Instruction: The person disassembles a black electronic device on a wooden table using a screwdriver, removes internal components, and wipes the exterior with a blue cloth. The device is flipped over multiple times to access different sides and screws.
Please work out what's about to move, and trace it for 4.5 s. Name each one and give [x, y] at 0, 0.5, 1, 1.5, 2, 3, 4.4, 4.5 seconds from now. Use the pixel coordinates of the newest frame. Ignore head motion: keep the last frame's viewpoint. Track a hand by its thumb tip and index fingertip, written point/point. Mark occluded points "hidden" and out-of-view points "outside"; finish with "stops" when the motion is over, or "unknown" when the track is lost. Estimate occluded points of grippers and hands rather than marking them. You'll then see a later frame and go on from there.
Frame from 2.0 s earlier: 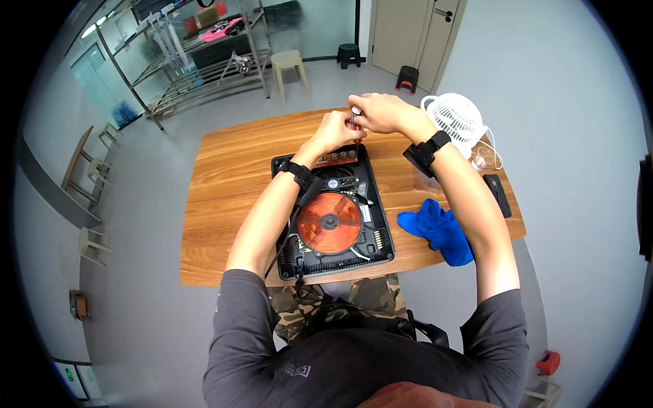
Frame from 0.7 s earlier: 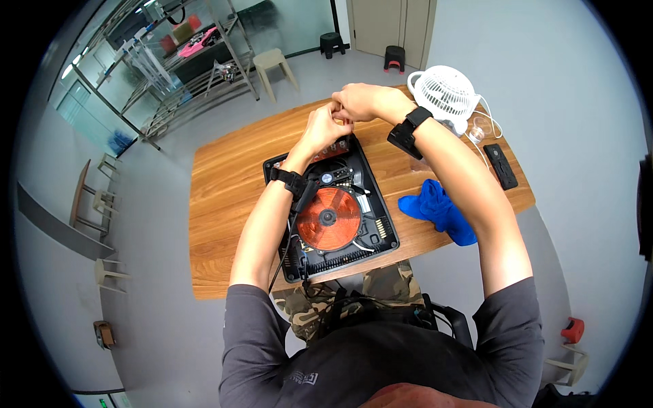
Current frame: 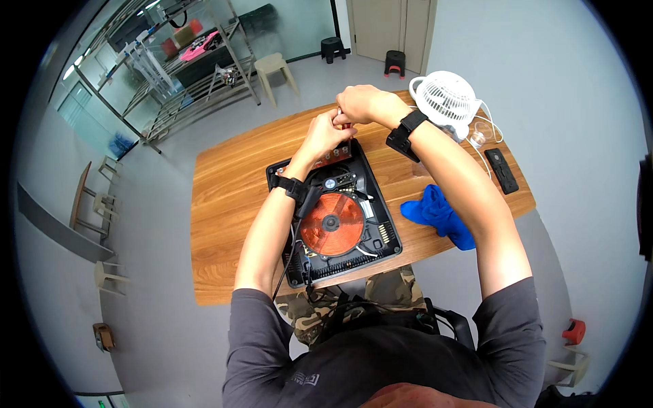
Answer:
red and white screwdriver: [345, 124] [345, 118] [346, 122] [342, 117] [347, 121] [341, 119] [384, 210] [386, 213]
left hand: [355, 131]/[349, 125] [355, 130]/[348, 123] [353, 132]/[351, 126] [352, 131]/[347, 128] [358, 134]/[354, 128] [349, 124]/[344, 117] [263, 226]/[261, 226] [263, 225]/[260, 225]
right hand: [341, 122]/[351, 115] [341, 124]/[348, 105] [343, 122]/[345, 105] [336, 122]/[349, 106] [339, 123]/[358, 116] [330, 112]/[352, 106] [396, 206]/[407, 207] [396, 208]/[407, 208]

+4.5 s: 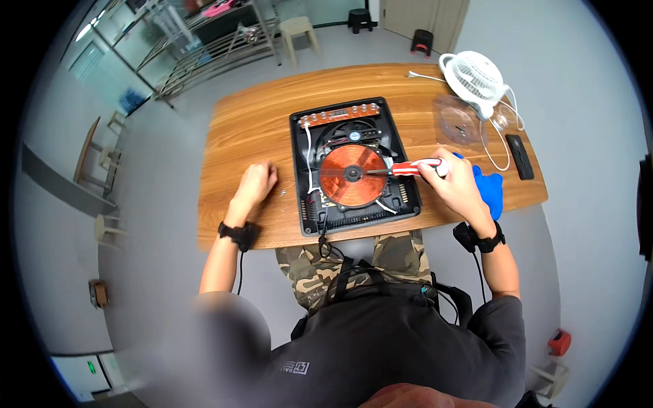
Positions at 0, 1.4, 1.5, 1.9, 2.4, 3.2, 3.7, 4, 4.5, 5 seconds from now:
red and white screwdriver: [409, 168] [396, 157] [396, 157] [399, 156] [403, 153] [403, 153] [405, 152] [404, 153] [399, 148] [387, 63]
left hand: [275, 171]/[272, 171] [359, 175]/[350, 168] [360, 176]/[349, 170] [362, 176]/[347, 169] [364, 176]/[349, 167] [367, 175]/[350, 166] [364, 174]/[349, 165] [364, 175]/[350, 165] [365, 171]/[354, 161] [385, 99]/[370, 94]
right hand: [421, 164]/[430, 168] [406, 154]/[417, 152] [407, 154]/[418, 152] [411, 149]/[422, 152] [416, 144]/[423, 152] [420, 141]/[425, 150] [423, 141]/[428, 151] [421, 144]/[426, 152] [412, 139]/[422, 139] [383, 44]/[400, 47]

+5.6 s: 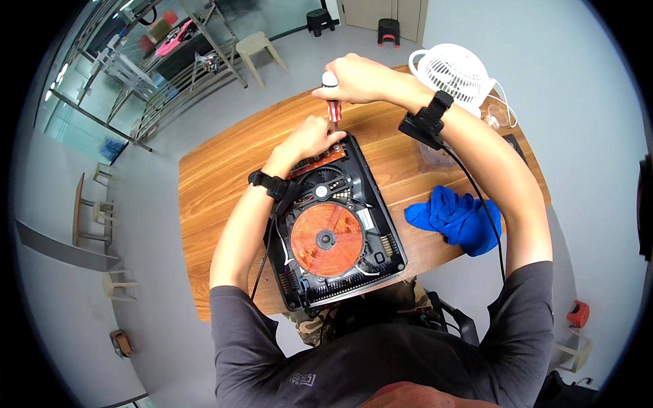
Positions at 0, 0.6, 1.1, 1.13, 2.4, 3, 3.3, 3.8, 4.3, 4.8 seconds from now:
red and white screwdriver: [334, 108] [333, 110] [331, 112] [331, 111] [317, 110] [319, 109] [328, 109] [333, 109] [324, 114] [331, 127]
left hand: [345, 134]/[329, 140] [345, 136]/[330, 137] [339, 126]/[327, 123] [339, 124]/[327, 120] [330, 115]/[324, 110] [328, 114]/[324, 100] [336, 110]/[330, 106] [343, 108]/[338, 103] [332, 111]/[321, 105] [335, 108]/[328, 100]
right hand: [316, 94]/[339, 87] [314, 99]/[334, 91] [312, 103]/[334, 91] [311, 102]/[335, 91] [312, 103]/[313, 88] [318, 108]/[308, 85] [315, 99]/[322, 83] [323, 100]/[340, 94] [319, 101]/[334, 91] [323, 105]/[335, 93]

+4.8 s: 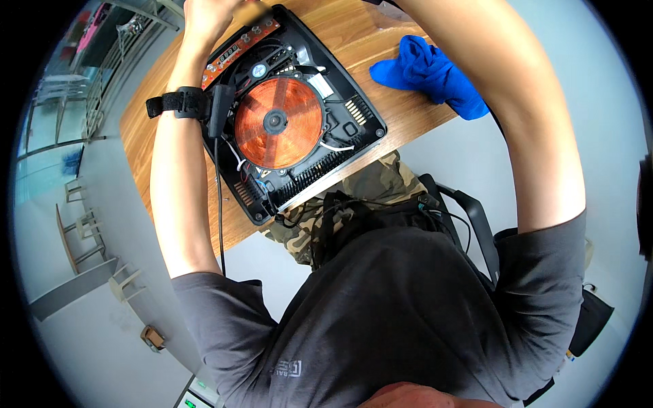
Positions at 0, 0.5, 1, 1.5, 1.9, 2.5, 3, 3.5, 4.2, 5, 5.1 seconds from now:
red and white screwdriver: [252, 4] outside outside [247, 2] [244, 6] [254, 1] outside [217, 29] [210, 133] [206, 146] [204, 148]
left hand: outside outside outside outside outside outside outside [192, 39]/[189, 25] [189, 162]/[189, 155] [192, 178]/[191, 161] [193, 177]/[190, 159]
right hand: outside outside outside outside outside outside outside outside [342, 64]/[367, 71] [339, 78]/[357, 85] [339, 77]/[356, 83]

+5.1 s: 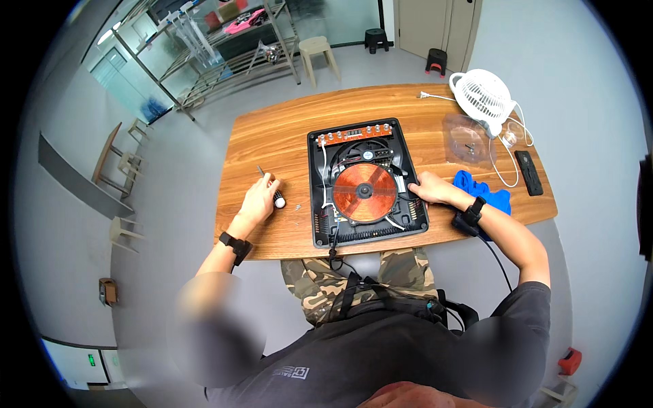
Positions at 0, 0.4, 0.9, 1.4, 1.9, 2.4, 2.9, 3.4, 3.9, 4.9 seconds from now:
red and white screwdriver: [273, 191] [260, 190] stops
black induction cooker base with copper coil: [364, 182] [368, 181] [371, 181] [378, 184] [374, 193] [365, 193] [333, 211] [329, 179] [328, 191] [345, 195]
left hand: [273, 195]/[280, 182] [316, 198]/[309, 186] [321, 199]/[313, 187] [334, 203]/[331, 187] [349, 214]/[351, 198] [349, 209]/[341, 212] [337, 121]/[345, 108] [290, 156]/[288, 130] [286, 182]/[278, 169] [313, 196]/[303, 187]
right hand: [409, 185]/[418, 195] [408, 184]/[418, 191] [419, 173]/[425, 178] [431, 171]/[439, 175] [440, 171]/[452, 174] [406, 169]/[430, 185] [342, 139]/[381, 171] [376, 158]/[389, 178] [367, 169]/[377, 190] [381, 169]/[388, 178]

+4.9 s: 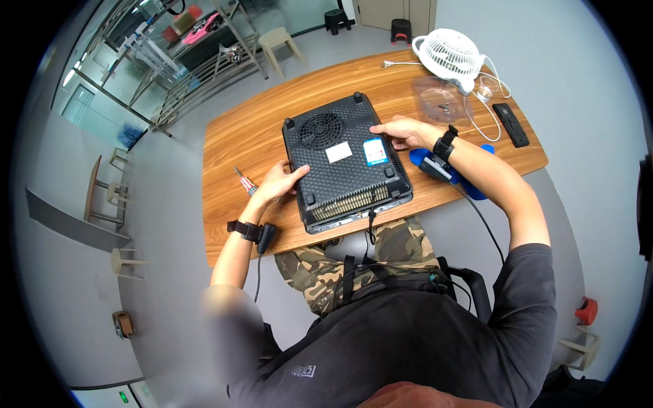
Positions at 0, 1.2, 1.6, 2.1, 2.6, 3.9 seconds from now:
black induction cooker base with copper coil: [341, 158] [346, 158] [347, 158] [348, 158] [348, 158] [354, 153]
left hand: [308, 167]/[295, 164] [313, 169]/[294, 165] [314, 168]/[295, 165] [318, 167]/[304, 168] [311, 173]/[301, 171] [369, 210]/[390, 169]

